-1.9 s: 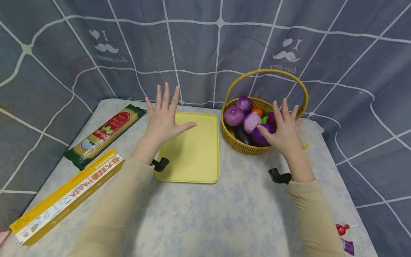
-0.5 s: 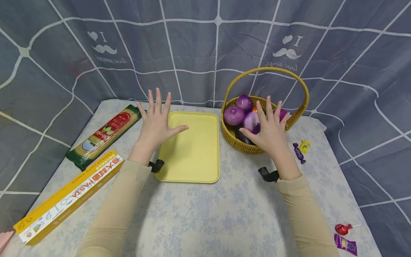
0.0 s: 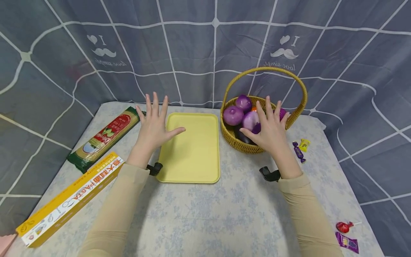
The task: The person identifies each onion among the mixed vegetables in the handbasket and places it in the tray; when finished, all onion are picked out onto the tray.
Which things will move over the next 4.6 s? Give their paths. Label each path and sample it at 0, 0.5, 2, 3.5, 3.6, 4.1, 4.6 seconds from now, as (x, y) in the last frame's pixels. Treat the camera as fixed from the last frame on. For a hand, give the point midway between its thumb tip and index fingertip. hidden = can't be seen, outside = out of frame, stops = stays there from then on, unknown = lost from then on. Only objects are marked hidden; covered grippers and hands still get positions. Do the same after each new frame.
dark purple onion: (258, 128) (258, 128) (263, 131) (189, 125) (186, 125) (182, 125) (181, 123)
left hand: (173, 112) (169, 117) (159, 147) stops
right hand: (248, 115) (252, 118) (265, 127) (188, 122) (185, 122) (180, 123) (181, 121)

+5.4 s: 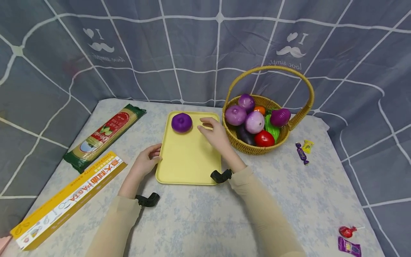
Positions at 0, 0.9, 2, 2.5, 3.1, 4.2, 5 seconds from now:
pale lilac onion: (255, 122) (255, 122) (255, 121) (255, 120) (226, 119) (203, 127) (204, 126)
right hand: (197, 123) (262, 119) (253, 118) (253, 118) (225, 118) (200, 124) (202, 123)

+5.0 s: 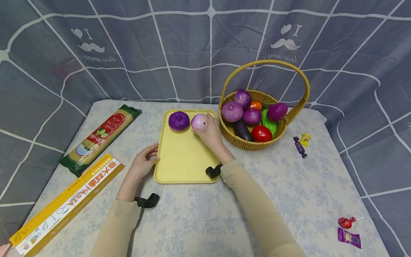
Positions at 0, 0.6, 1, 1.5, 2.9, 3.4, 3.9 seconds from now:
right hand: (198, 121) (198, 121) (200, 118) (226, 107) (232, 108) (233, 109) (231, 112)

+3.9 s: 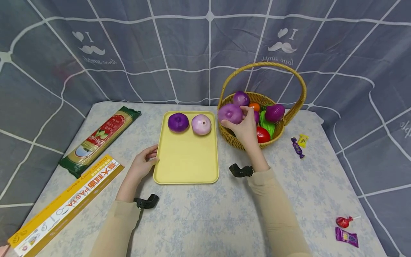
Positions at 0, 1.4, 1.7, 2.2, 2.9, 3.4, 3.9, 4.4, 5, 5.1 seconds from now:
light purple onion: (230, 115) (180, 144) stops
oval magenta onion: (275, 113) (275, 113) (275, 113) (275, 113) (275, 113) (275, 113) (275, 113) (274, 112) (265, 112) (264, 112)
right hand: (230, 114) (179, 141) (178, 142) (176, 140) (189, 135) (234, 126) (268, 116) (270, 111) (263, 106) (262, 107)

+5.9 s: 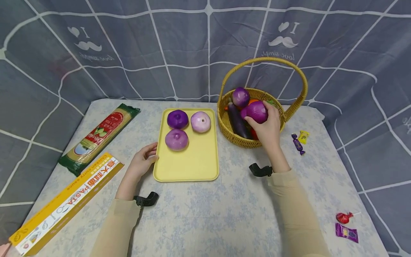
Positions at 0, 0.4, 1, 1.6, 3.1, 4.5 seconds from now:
oval magenta onion: (256, 113) (237, 119) (206, 138) (201, 141) stops
right hand: (253, 109) (232, 118) (201, 136) (196, 138) (208, 130) (248, 110)

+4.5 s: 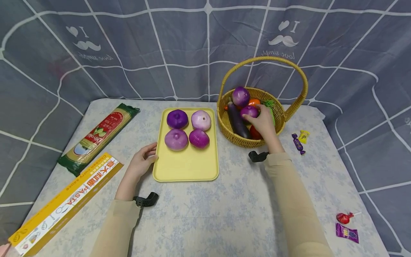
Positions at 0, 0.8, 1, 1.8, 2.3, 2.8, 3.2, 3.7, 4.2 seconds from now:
round magenta onion: (249, 114) (248, 114) (248, 113) (250, 112) (253, 114) (229, 128) (204, 149) (185, 161) (180, 163)
right hand: (248, 110) (249, 113) (249, 113) (250, 111) (252, 113) (229, 128) (202, 151) (183, 162) (177, 163)

